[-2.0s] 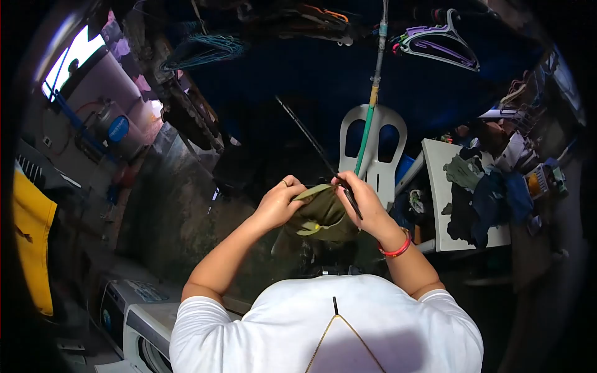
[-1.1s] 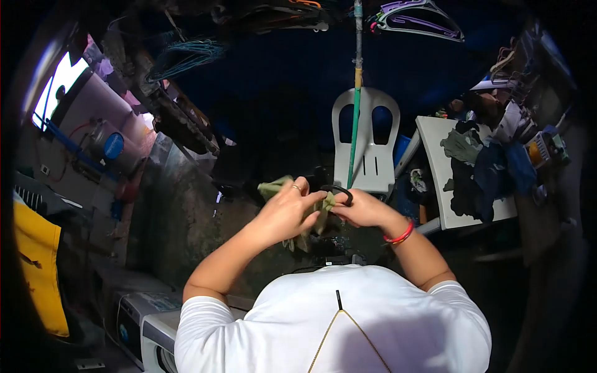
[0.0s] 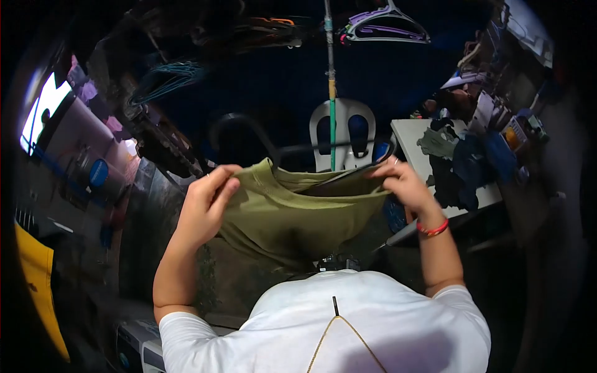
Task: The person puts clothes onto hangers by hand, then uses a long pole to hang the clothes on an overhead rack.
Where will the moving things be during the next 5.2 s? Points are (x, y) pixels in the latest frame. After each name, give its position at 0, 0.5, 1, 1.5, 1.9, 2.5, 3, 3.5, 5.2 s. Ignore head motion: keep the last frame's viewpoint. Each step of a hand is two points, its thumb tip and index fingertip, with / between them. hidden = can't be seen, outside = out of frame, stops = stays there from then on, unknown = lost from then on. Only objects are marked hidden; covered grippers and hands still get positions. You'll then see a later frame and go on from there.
olive green T-shirt: (298, 219) (292, 226) (297, 228) (293, 222) (297, 228) (287, 241) (281, 217) (291, 187) hidden
black plastic hanger: (294, 157) (295, 179) (292, 198) (242, 190) (262, 193) (297, 201) (314, 172) (298, 144) hidden
left hand: (237, 180)/(239, 171) (247, 199)/(249, 188) (244, 216)/(248, 204) (206, 218)/(213, 210) (220, 223)/(228, 215) (249, 229)/(248, 211) (194, 203)/(195, 189) (225, 170)/(225, 170) unknown
right hand: (381, 190)/(369, 183) (361, 208)/(339, 181) (348, 184)/(348, 188) (397, 180)/(379, 159) (394, 178)/(381, 150) (341, 209)/(343, 197) (356, 181)/(357, 170) (374, 159)/(369, 146) unknown

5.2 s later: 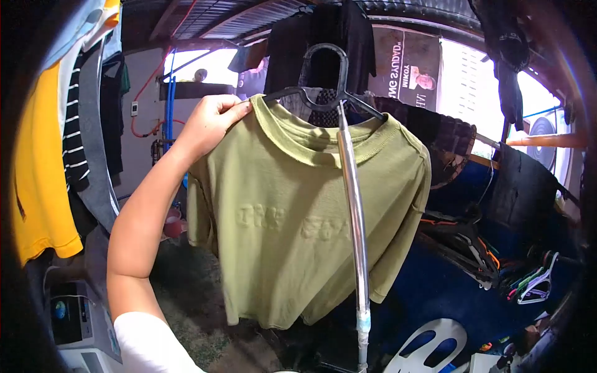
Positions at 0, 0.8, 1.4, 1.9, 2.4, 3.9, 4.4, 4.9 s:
olive green T-shirt: hidden (372, 197) (404, 144) (396, 96) (369, 60) hidden hidden (344, 63)
black plastic hanger: hidden outside hidden hidden (357, 16) hidden hidden hidden
long green and metal pole: hidden outside (516, 221) (501, 167) (419, 115) hidden hidden (380, 73)

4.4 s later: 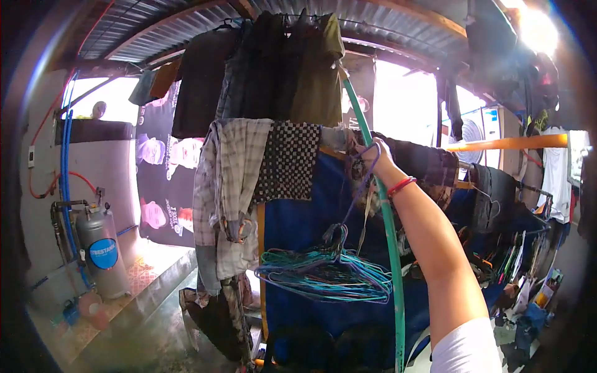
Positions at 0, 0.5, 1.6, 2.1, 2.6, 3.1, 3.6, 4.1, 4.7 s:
long green and metal pole: hidden (387, 103) (477, 329) (470, 323) stops
white plastic hanger: hidden hidden (519, 261) (519, 261) (523, 257) (534, 305) hidden (546, 319) hidden
dark blue denim garment: hidden hidden (531, 333) (531, 333) (531, 333) (531, 333) (525, 337) (557, 292) (551, 309)

